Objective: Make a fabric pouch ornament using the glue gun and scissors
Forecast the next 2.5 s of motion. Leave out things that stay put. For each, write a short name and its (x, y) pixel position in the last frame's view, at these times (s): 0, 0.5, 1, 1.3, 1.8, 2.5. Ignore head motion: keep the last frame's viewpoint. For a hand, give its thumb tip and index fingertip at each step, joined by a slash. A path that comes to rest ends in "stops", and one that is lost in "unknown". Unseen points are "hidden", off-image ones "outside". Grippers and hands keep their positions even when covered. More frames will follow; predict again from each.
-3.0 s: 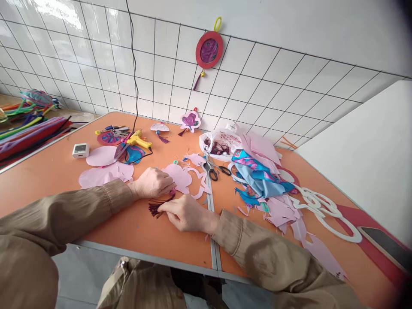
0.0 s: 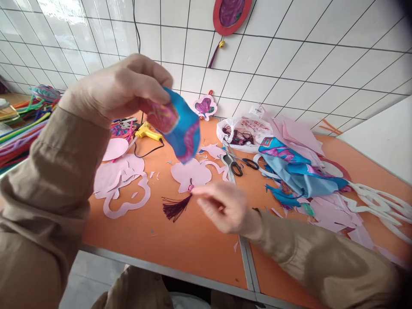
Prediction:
blue and pink patterned fabric piece: (177, 125) (228, 159) (215, 142) (213, 141) (215, 150) (199, 165)
left hand: (166, 102)/(155, 106) (222, 136)/(214, 146) (209, 134)/(202, 135) (207, 135)/(201, 134) (209, 141)/(209, 143) (190, 154)/(193, 156)
right hand: (200, 195)/(192, 195) (221, 138)/(222, 122) (222, 121)/(230, 132) (220, 120)/(234, 134) unknown

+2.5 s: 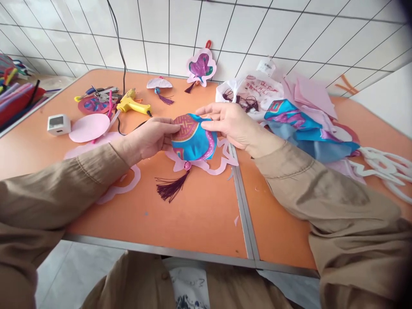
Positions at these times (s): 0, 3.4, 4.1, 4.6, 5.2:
blue and pink patterned fabric piece: (194, 139) (186, 145) (188, 149) (188, 149) (192, 140)
right hand: (197, 126)/(195, 116) (198, 134)/(189, 132) (195, 127)/(192, 134) (196, 130)/(203, 138) (198, 121)/(213, 133)

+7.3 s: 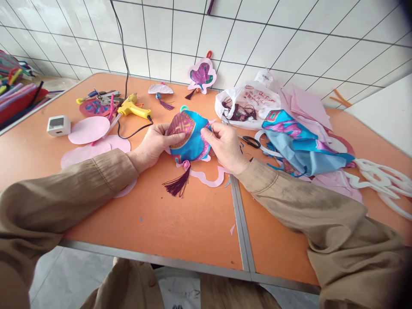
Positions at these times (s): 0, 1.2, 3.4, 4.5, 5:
left hand: (191, 135)/(184, 139) (186, 125)/(181, 139) (186, 127)/(182, 136) (161, 101)/(182, 127) (188, 131)/(182, 139)

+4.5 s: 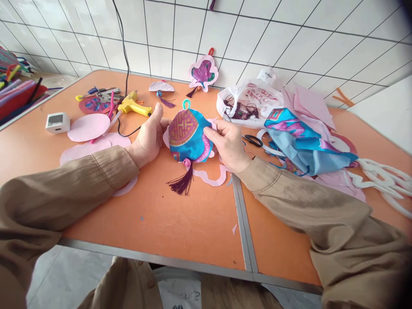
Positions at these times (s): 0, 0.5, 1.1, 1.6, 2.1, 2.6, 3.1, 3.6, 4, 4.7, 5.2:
blue and pink patterned fabric piece: (190, 136) (190, 135) (187, 131) (184, 129) (185, 130) (186, 131) (191, 139) (191, 142) stops
left hand: (162, 98)/(183, 125) (190, 129)/(183, 137) (184, 125)/(180, 131) (183, 122)/(179, 127) (183, 124)/(179, 129) (185, 124)/(180, 128) (191, 131)/(184, 136) stops
right hand: (202, 129)/(212, 140) (202, 125)/(212, 138) (200, 129)/(203, 114) (202, 152)/(187, 136) (198, 146)/(196, 150) (205, 142)/(198, 136) (198, 130)/(209, 139) (200, 132)/(216, 142) (200, 134)/(217, 142) stops

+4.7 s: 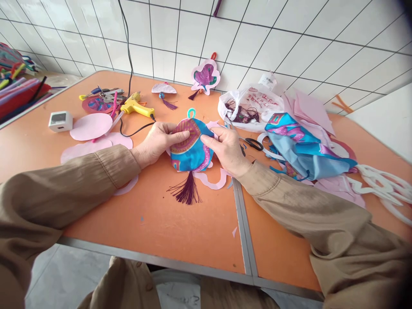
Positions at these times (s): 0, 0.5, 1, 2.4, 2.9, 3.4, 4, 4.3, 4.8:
blue and pink patterned fabric piece: (191, 145) (190, 144) (189, 143) (186, 142) (186, 142) (185, 140) (183, 135) (184, 137) (185, 138)
pink flower cutout with tassel and loop: (191, 161) (190, 162) (189, 160) (185, 160) (186, 160) (184, 157) (183, 151) (184, 154) (184, 155)
black-handled scissors: (246, 142) (246, 142) (246, 142) hidden (253, 124) (234, 144) (259, 155) (247, 161) (238, 163)
left hand: (196, 134)/(189, 138) (194, 132)/(189, 138) (191, 130)/(189, 135) (190, 128)/(185, 133) (190, 128)/(185, 133) (188, 127)/(183, 132) (183, 123)/(180, 130) (184, 124)/(182, 129) (186, 125)/(183, 130)

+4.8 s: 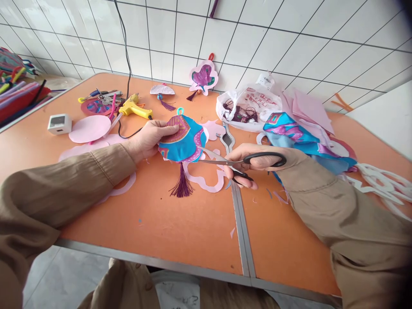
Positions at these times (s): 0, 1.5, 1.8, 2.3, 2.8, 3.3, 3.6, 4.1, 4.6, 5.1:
black-handled scissors: (234, 164) (219, 170) (219, 170) (219, 171) (219, 171) (219, 172) (221, 173) (222, 174) (235, 179) (238, 168)
right hand: (261, 167)/(231, 181) (227, 185)/(219, 185) (228, 185)/(218, 185) (225, 188)/(219, 184) (227, 187)/(220, 184) (226, 188)/(220, 184) (228, 190)/(221, 185) (229, 192)/(221, 186) (250, 202)/(236, 191) (248, 186)/(240, 182)

